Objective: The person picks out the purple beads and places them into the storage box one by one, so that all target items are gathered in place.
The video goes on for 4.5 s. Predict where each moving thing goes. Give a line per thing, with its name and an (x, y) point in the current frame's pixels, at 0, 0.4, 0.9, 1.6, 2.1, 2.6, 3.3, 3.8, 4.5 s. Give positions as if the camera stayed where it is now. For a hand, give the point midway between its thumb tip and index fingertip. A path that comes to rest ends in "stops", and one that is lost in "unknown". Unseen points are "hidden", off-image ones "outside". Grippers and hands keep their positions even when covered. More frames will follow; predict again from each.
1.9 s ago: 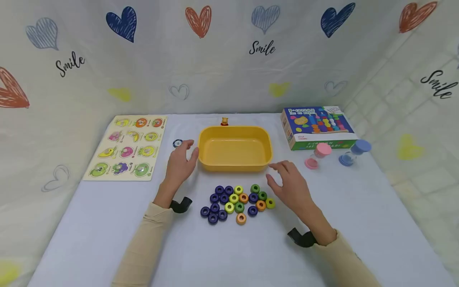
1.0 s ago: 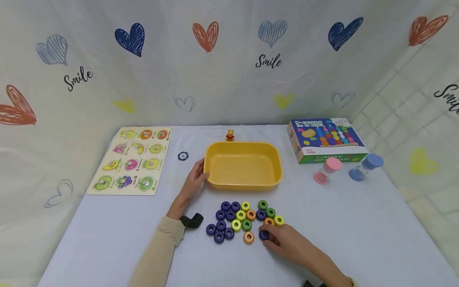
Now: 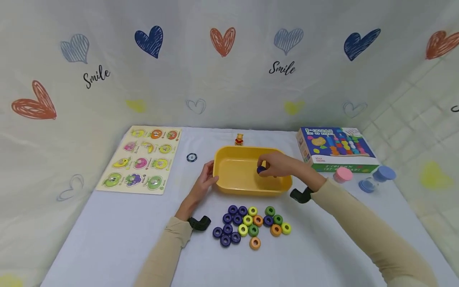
purple ring bead: (261, 170) (237, 167) (226, 161) stops
purple ring bead: (268, 221) (268, 221) (268, 221) (268, 221) (267, 221) (270, 244) (286, 244) (273, 174) (239, 163)
right hand: (266, 172) (241, 169) (235, 159) (267, 212) (272, 227) (275, 250) (289, 247) (277, 177) (244, 166)

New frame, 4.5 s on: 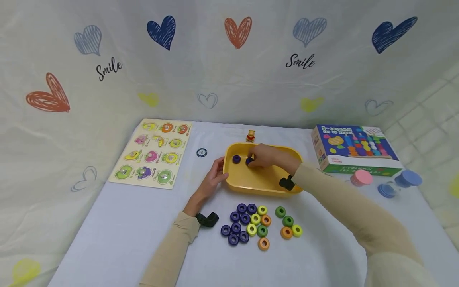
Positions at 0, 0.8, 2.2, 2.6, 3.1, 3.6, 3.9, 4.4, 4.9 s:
purple ring bead: (244, 237) (244, 237) (261, 274) (277, 232) (271, 164) (258, 161) stops
right hand: (255, 163) (253, 170) (267, 281) (282, 237) (276, 167) (264, 162) (263, 162) (260, 163) (241, 233)

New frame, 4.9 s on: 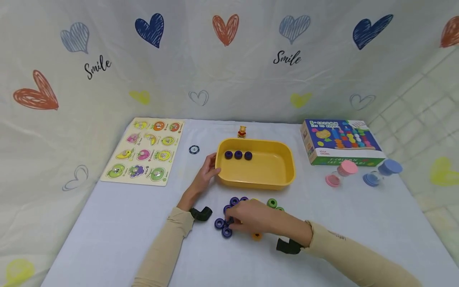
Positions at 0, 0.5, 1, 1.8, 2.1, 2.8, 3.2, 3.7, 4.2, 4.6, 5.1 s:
purple ring bead: (227, 232) (231, 236) (243, 253) (266, 201) (265, 168) (262, 156) (258, 155) stops
purple ring bead: (219, 224) (219, 224) (219, 224) (219, 224) (219, 224) (219, 224) (219, 224) (219, 224) (219, 224) (219, 232) (229, 207)
right hand: (234, 226) (236, 242) (247, 258) (270, 203) (270, 171) (267, 158) (264, 158) (254, 157) (226, 219) (225, 235) (233, 211)

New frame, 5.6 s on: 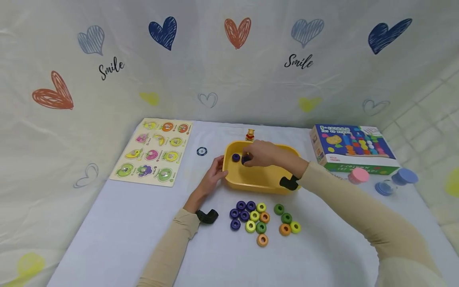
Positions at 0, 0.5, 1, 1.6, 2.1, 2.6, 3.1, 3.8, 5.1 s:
purple ring bead: (246, 160) (235, 162) stops
purple ring bead: (235, 225) (235, 225) (235, 225) (235, 225) (235, 225) (235, 226) (234, 245) (249, 177) (232, 170)
right hand: (250, 163) (240, 165) (239, 162) (240, 175) (239, 226) (242, 228) (238, 249) (253, 180) (240, 171)

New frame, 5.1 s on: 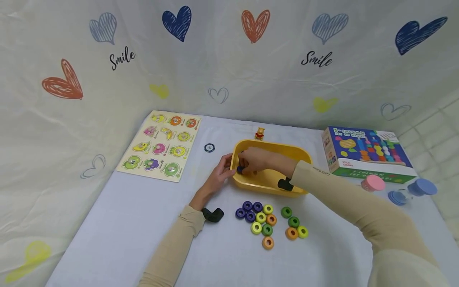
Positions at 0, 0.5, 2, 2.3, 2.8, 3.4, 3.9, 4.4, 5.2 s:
purple ring bead: (240, 213) (240, 213) (238, 220) (237, 235) (246, 233) (266, 173) (258, 172) (242, 178) (240, 177)
right hand: (249, 171) (250, 165) (245, 224) (243, 239) (252, 238) (271, 176) (264, 174) (253, 179) (250, 210)

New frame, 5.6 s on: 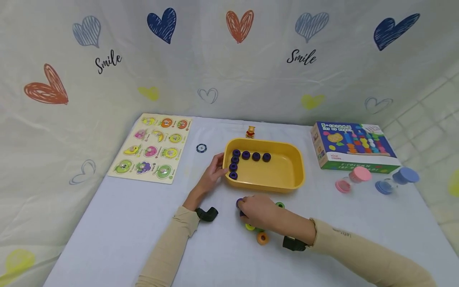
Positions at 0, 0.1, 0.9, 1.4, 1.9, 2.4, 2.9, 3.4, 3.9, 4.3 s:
purple ring bead: (243, 214) (243, 214) (225, 232) (209, 241) (226, 218) (253, 159) (244, 160) stops
right hand: (249, 216) (250, 216) (241, 224) (215, 245) (230, 221) (257, 163) (249, 163) (246, 179) (245, 207) (245, 209)

